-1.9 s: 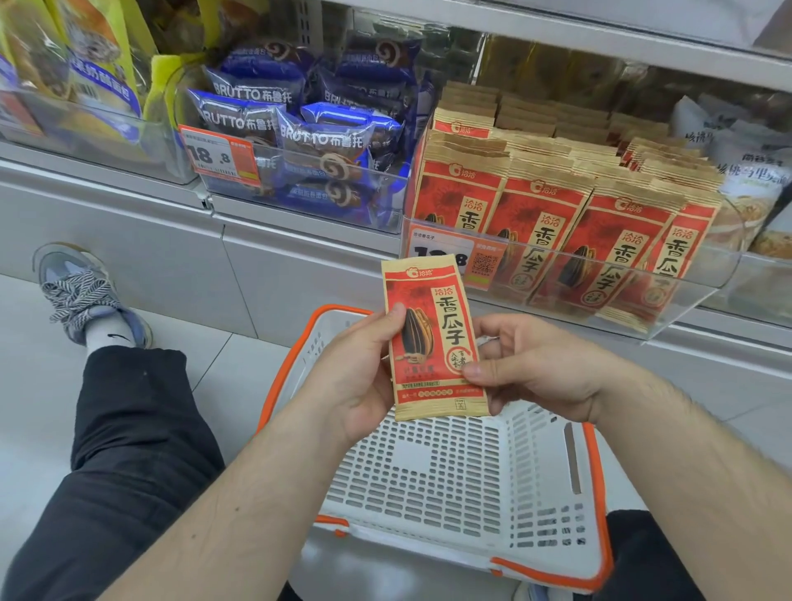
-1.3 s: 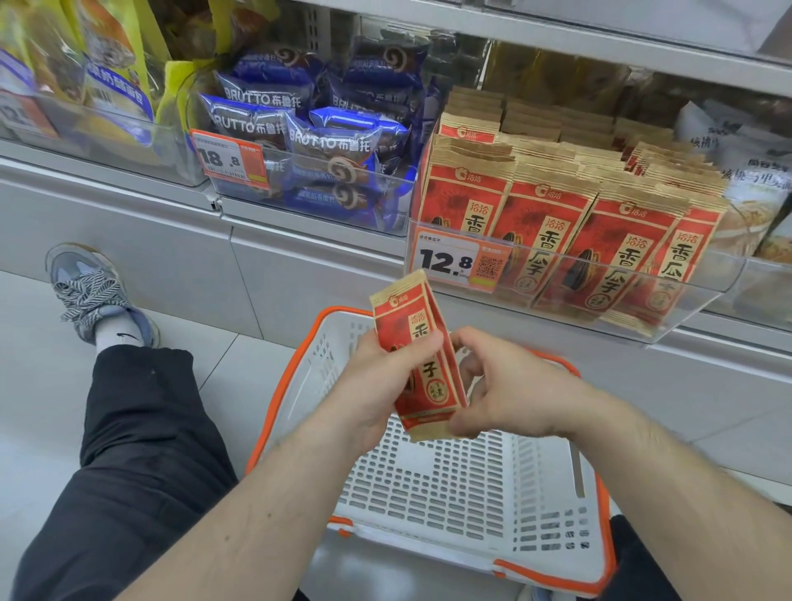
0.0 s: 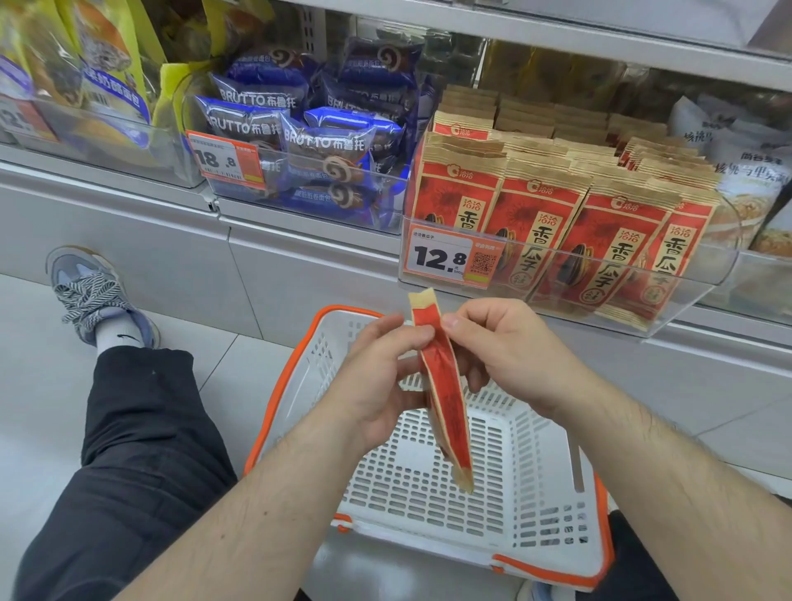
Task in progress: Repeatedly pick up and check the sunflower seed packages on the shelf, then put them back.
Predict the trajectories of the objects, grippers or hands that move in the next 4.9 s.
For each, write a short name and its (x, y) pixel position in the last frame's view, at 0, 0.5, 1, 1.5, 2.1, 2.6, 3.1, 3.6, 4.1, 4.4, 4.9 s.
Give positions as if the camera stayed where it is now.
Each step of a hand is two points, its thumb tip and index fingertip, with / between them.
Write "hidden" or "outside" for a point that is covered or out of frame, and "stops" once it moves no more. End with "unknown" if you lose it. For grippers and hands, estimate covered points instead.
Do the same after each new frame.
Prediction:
red and tan sunflower seed packet: (443, 388) (419, 361) (418, 364) (426, 364) (441, 382) (433, 365) (430, 347) (421, 364) (442, 394) (442, 399) (412, 359)
left hand: (434, 333)/(421, 320) (397, 312)/(395, 314) (406, 322)/(403, 323) (390, 307)/(417, 312) (404, 319)/(435, 321) (384, 303)/(417, 309) (399, 326)/(415, 316) (440, 343)/(419, 322) (448, 346)/(450, 338) (446, 338)/(462, 372) (392, 306)/(408, 321)
right hand: (437, 316)/(448, 354) (451, 389)/(470, 411) (439, 360)/(451, 373) (421, 373)/(424, 361) (462, 308)/(459, 335) (450, 351)/(456, 368) (452, 389)/(448, 355) (415, 400)/(426, 363) (451, 322)/(450, 349) (448, 324)/(454, 348) (437, 403)/(453, 416)

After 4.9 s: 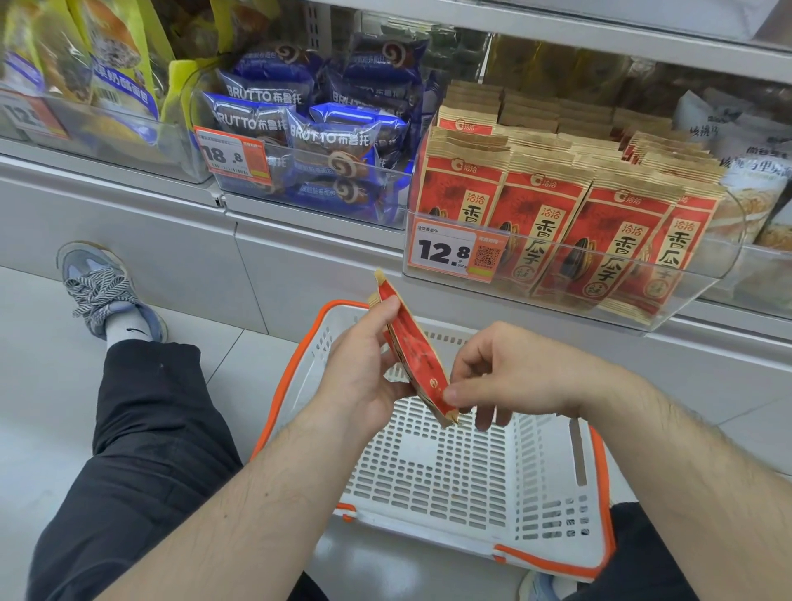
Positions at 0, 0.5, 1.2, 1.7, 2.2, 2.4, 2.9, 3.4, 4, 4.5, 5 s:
red and tan sunflower seed packet: (416, 351) (418, 351) (433, 350) (433, 350) (484, 242) (562, 120) (518, 34) (469, 115) (476, 146) hidden hidden
red and tan sunflower seed packet: (465, 124) (465, 124) (465, 124) (465, 124) (465, 124) (465, 124) (465, 124) hidden hidden (442, 43) (350, 55)
left hand: (397, 298)/(412, 314) (398, 297)/(409, 314) (398, 298)/(423, 308) (396, 296)/(430, 305) (410, 151)/(426, 145) (411, 107)/(431, 83) (462, 137)/(467, 139) (463, 124)/(465, 141) (462, 127)/(464, 129) outside outside
right hand: (441, 393)/(456, 406) (453, 393)/(458, 412) (433, 345)/(435, 338) (452, 322)/(448, 324) (520, 227)/(516, 231) (605, 118)/(594, 114) (538, 31)/(541, 21) (477, 115)/(478, 106) (486, 118)/(484, 115) (494, 85)/(473, 90) (448, 52)/(422, 27)

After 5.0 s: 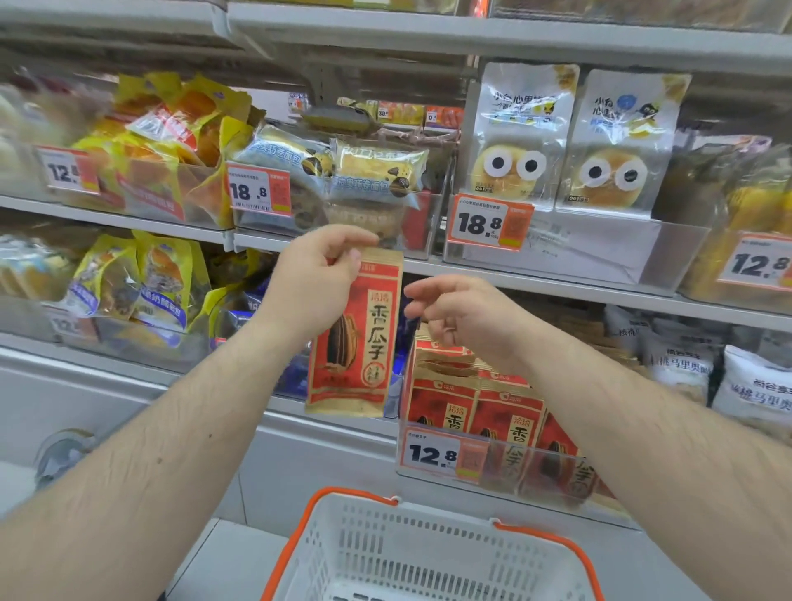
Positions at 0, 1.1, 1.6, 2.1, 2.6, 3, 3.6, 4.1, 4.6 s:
red and tan sunflower seed packet: (355, 332) outside (460, 600) (453, 579) (456, 542) (448, 536) (439, 582) outside (452, 595)
left hand: (352, 244)/(379, 238) (420, 497)/(448, 507) (418, 493)/(441, 494) (417, 502)/(426, 505) (424, 513)/(435, 513) (420, 514)/(433, 513) (460, 566)/(452, 539) (464, 555)/(475, 562) (441, 530)/(453, 553)
right hand: (425, 317)/(405, 300) (477, 499)/(476, 537) (472, 504)/(472, 536) (469, 510)/(470, 547) (470, 528)/(474, 554) (472, 586)/(465, 569) (451, 539)/(459, 561) (466, 521)/(462, 555) (450, 532)/(463, 566)

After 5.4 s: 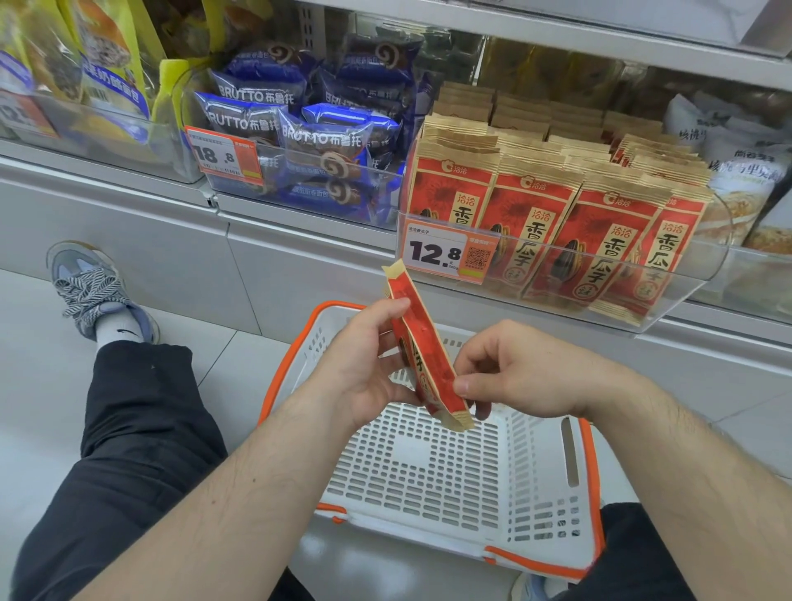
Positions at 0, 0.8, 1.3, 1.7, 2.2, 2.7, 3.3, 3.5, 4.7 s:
red and tan sunflower seed packet: (427, 348) (436, 355) (442, 373) (444, 370) (442, 332) (432, 326) (443, 378) (439, 385) (419, 348)
left hand: (410, 302)/(427, 313) (396, 285)/(434, 298) (411, 311)/(437, 312) (410, 307)/(438, 309) (411, 308)/(432, 303) (406, 319)/(425, 309) (465, 370)/(471, 351) (458, 336)/(463, 357) (410, 300)/(418, 316)
right hand: (451, 382)/(462, 402) (431, 350)/(437, 345) (476, 292)/(470, 326) (476, 290)/(463, 321) (465, 313)/(457, 333) (457, 372)/(455, 342) (454, 308)/(457, 333) (456, 317)/(459, 345) (449, 400)/(469, 420)

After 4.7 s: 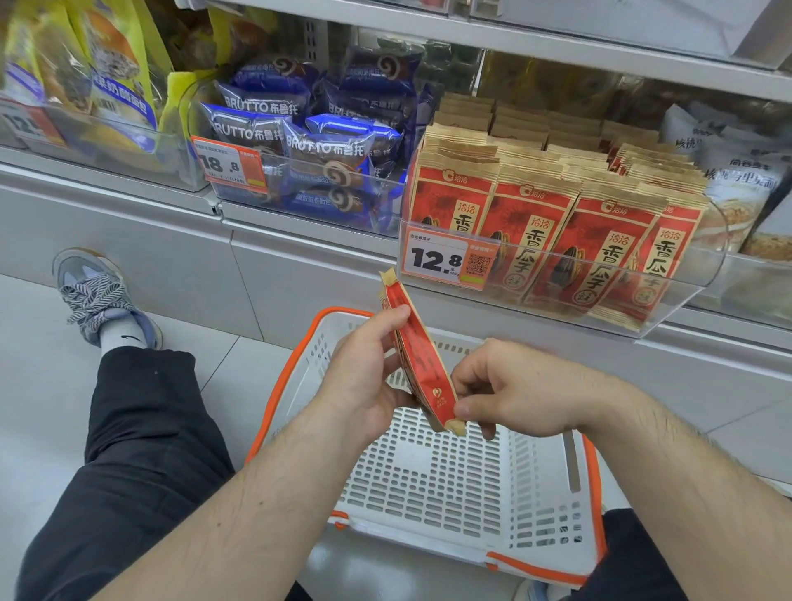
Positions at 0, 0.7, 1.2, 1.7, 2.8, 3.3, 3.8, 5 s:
red and tan sunflower seed packet: (421, 353) (427, 357) (427, 356) (441, 357) (556, 1) (478, 105) (461, 140) hidden
left hand: (412, 306)/(420, 322) (383, 299)/(437, 311) (393, 302)/(426, 313) (414, 294)/(448, 308) (466, 137)/(466, 138) (464, 166)/(457, 171) (466, 143)/(458, 170) (366, 177)/(394, 172)
right hand: (451, 405)/(470, 424) (442, 355)/(445, 346) (448, 353)/(451, 357) (460, 323)/(461, 331) (586, 10)/outside (494, 87)/(493, 87) (475, 114)/(474, 111) (446, 100)/(444, 102)

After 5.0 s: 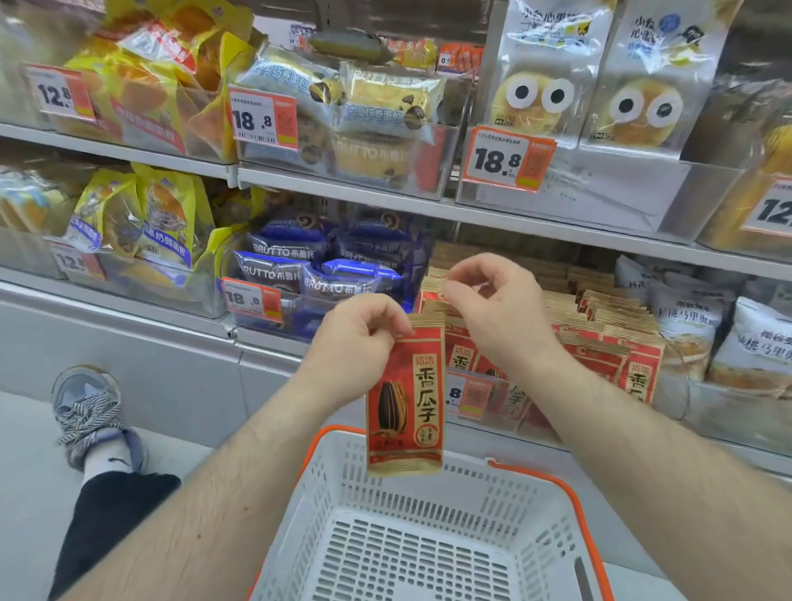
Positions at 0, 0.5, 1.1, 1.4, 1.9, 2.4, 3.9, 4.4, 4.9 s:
red and tan sunflower seed packet: (406, 394) (441, 476) (462, 519) (452, 501) (451, 482) (445, 462) (464, 531) (431, 495) (430, 490)
left hand: (380, 330)/(406, 333) (422, 391)/(424, 389) (438, 423)/(444, 433) (417, 408)/(427, 417) (420, 428)/(438, 431) (417, 437)/(435, 441) (464, 475)/(443, 461) (414, 444)/(417, 461) (415, 443)/(426, 454)
right hand: (446, 279)/(444, 282) (451, 397)/(453, 415) (484, 422)/(480, 458) (469, 440)/(468, 474) (471, 439)/(468, 470) (466, 519)/(452, 476) (467, 445)/(473, 472) (452, 540)/(479, 561) (445, 524)/(458, 532)

